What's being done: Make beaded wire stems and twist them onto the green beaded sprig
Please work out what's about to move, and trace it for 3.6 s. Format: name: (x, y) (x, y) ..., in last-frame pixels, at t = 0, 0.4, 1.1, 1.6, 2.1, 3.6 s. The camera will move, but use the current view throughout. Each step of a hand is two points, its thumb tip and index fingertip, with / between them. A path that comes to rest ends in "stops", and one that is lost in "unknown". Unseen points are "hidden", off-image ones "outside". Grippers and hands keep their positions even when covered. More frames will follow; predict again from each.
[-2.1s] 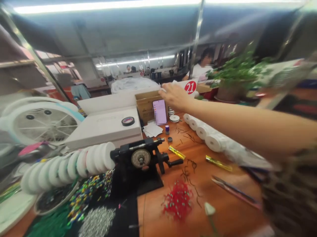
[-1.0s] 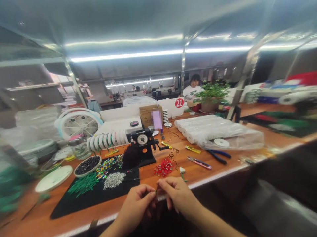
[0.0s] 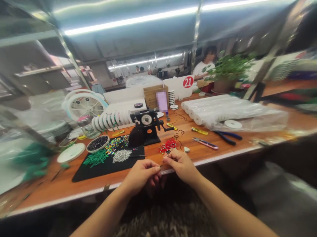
thin dark beaded wire stem: (162, 165) (162, 164) (161, 166) (162, 166) (167, 184) (152, 165)
left hand: (161, 168)/(160, 172) (161, 168)/(160, 172) (162, 169)/(161, 173) (162, 170)/(161, 173) (181, 187)/(181, 191) (149, 171)/(147, 174)
right hand: (165, 157)/(168, 164) (164, 157)/(167, 165) (163, 164)/(163, 168) (164, 159)/(167, 166) (159, 167)/(158, 165) (159, 170)/(155, 173)

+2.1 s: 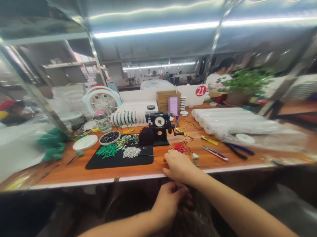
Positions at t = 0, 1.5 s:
thin dark beaded wire stem: (174, 184) (162, 164)
left hand: (190, 188)/(189, 193) (160, 168)/(158, 170)
right hand: (168, 167)/(166, 165) (168, 169)/(163, 172)

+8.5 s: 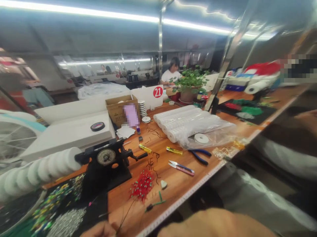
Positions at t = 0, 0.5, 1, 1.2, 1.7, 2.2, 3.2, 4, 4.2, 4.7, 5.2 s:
thin dark beaded wire stem: hidden hidden (119, 230) (119, 234) outside outside outside outside outside outside outside
small white paper sheet: (125, 132) (128, 125) (129, 140) (135, 144) stops

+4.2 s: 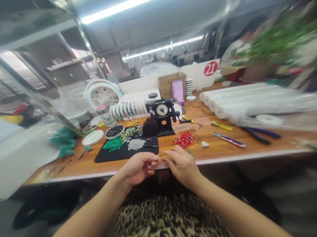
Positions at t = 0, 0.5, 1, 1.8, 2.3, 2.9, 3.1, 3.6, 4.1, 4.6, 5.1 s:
thin dark beaded wire stem: (161, 156) (155, 150) (159, 145) (154, 149) (151, 156) (151, 146) (151, 153) (150, 152) (145, 153) stops
left hand: (159, 159)/(154, 162) (158, 156)/(158, 161) (156, 154)/(161, 157) (153, 156)/(157, 158) (149, 154)/(149, 157) (150, 154)/(153, 156) (148, 152)/(148, 155) (147, 154)/(146, 155) (147, 155)/(149, 158) (146, 153)/(147, 156) (145, 156)/(149, 158)
right hand: (166, 157)/(163, 156) (161, 152)/(158, 157) (157, 139)/(155, 143) (156, 145)/(153, 148) (152, 159)/(154, 163) (153, 140)/(151, 144) (151, 154)/(153, 157) (155, 151)/(154, 161) (152, 155)/(146, 157) (150, 144)/(151, 147) (151, 151)/(145, 154)

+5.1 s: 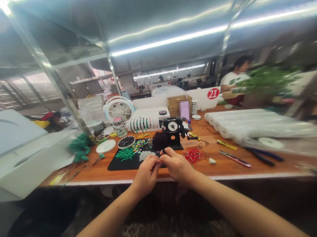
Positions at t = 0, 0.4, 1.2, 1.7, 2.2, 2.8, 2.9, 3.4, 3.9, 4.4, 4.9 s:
thin dark beaded wire stem: (160, 160) (161, 157) (160, 156) (162, 159) (162, 163) (169, 156) (169, 157) (171, 161) (172, 163) stops
left hand: (160, 164)/(164, 166) (161, 164)/(164, 165) (160, 163)/(165, 164) (161, 163)/(162, 166) (162, 162)/(162, 166) (168, 158)/(169, 158) (169, 160)/(170, 158) (171, 161)/(171, 163) (174, 164)/(174, 168) (176, 163)/(176, 166) (175, 160)/(175, 163)
right hand: (165, 161)/(159, 163) (161, 154)/(159, 155) (165, 158)/(160, 160) (163, 153)/(161, 154) (166, 167)/(161, 170) (171, 149)/(172, 153) (171, 149)/(172, 154) (173, 156)/(175, 158) (173, 158)/(175, 164) (176, 158)/(176, 163) (175, 156)/(176, 161)

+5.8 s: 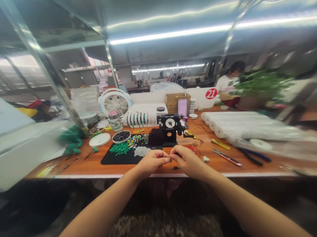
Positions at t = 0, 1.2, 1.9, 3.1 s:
right hand: (171, 154)/(173, 160) (170, 156)/(174, 158) (170, 160)/(175, 160) (174, 151)/(176, 153)

